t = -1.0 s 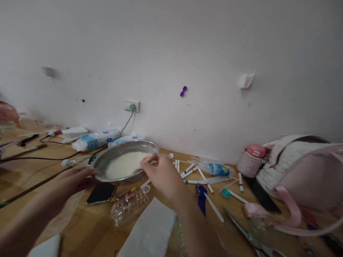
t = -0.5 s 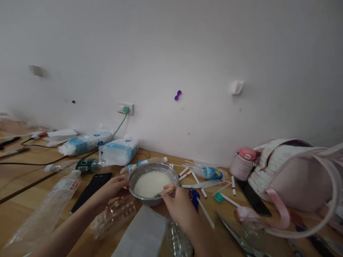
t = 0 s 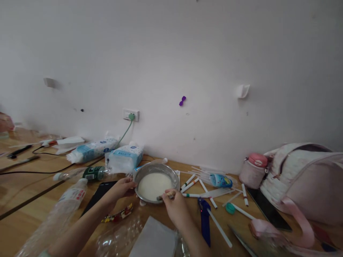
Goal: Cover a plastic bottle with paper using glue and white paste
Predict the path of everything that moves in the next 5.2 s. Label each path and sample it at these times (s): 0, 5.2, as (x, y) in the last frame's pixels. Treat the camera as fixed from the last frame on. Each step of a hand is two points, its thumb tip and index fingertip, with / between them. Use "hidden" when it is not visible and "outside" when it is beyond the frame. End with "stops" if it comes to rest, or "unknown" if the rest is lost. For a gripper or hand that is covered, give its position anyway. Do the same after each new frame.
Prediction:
wooden-handled paintbrush: (167, 196) (169, 173)
white paper sheet: (155, 240) (159, 234)
left hand: (139, 180)/(138, 185) (154, 223)/(158, 226)
right hand: (165, 195)/(164, 192) (162, 162)/(165, 165)

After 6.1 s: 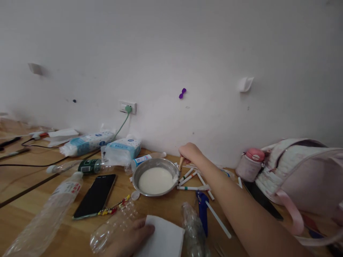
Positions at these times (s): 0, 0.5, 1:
wooden-handled paintbrush: (180, 165) (184, 164) (191, 162)
white paper sheet: (163, 238) (153, 243) (142, 242)
left hand: (155, 226)/(159, 232) (151, 234)/(156, 225) (196, 233)/(186, 228)
right hand: (175, 151)/(179, 157) (183, 150)/(184, 156) (203, 153)/(200, 158)

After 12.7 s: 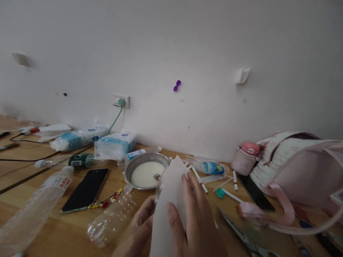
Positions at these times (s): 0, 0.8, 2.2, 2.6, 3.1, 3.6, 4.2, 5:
clear plastic bottle with cut end: (160, 193) (172, 208) (173, 213) (171, 212) (162, 208) (162, 208) (165, 207) (169, 209)
white paper sheet: (170, 205) (171, 206) (183, 217) (177, 214) (160, 204) (161, 203) (167, 203) (177, 205)
left hand: (160, 213)/(162, 197) (158, 221)/(163, 199) (161, 241)/(158, 207) (161, 236)/(161, 203) (162, 220)/(160, 197) (157, 208)/(155, 200) (160, 210)/(158, 202) (162, 226)/(160, 209)
right hand: (177, 203)/(186, 176) (173, 208)/(184, 177) (179, 222)/(184, 180) (181, 204)/(184, 181) (158, 251)/(166, 184) (163, 230)/(159, 203) (174, 211)/(180, 186) unknown

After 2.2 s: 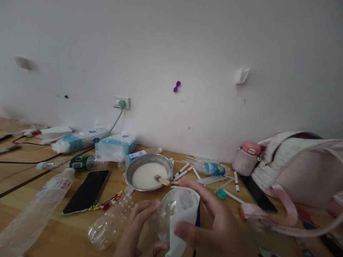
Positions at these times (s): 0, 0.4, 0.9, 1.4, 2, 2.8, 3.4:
clear plastic bottle with cut end: (174, 216) (172, 215) (163, 210) (163, 210) (166, 209) (170, 210) (173, 218)
white paper sheet: (184, 221) (177, 217) (161, 208) (161, 207) (168, 207) (178, 208) (173, 211)
left hand: (162, 243)/(159, 209) (163, 239)/(162, 205) (163, 222)/(161, 199) (158, 210)/(156, 202) (161, 212)/(159, 204) (163, 228)/(161, 211) (158, 224)/(160, 199)
right hand: (180, 224)/(185, 181) (182, 206)/(185, 183) (159, 255)/(166, 186) (164, 232)/(160, 205) (175, 213)/(180, 187) unknown

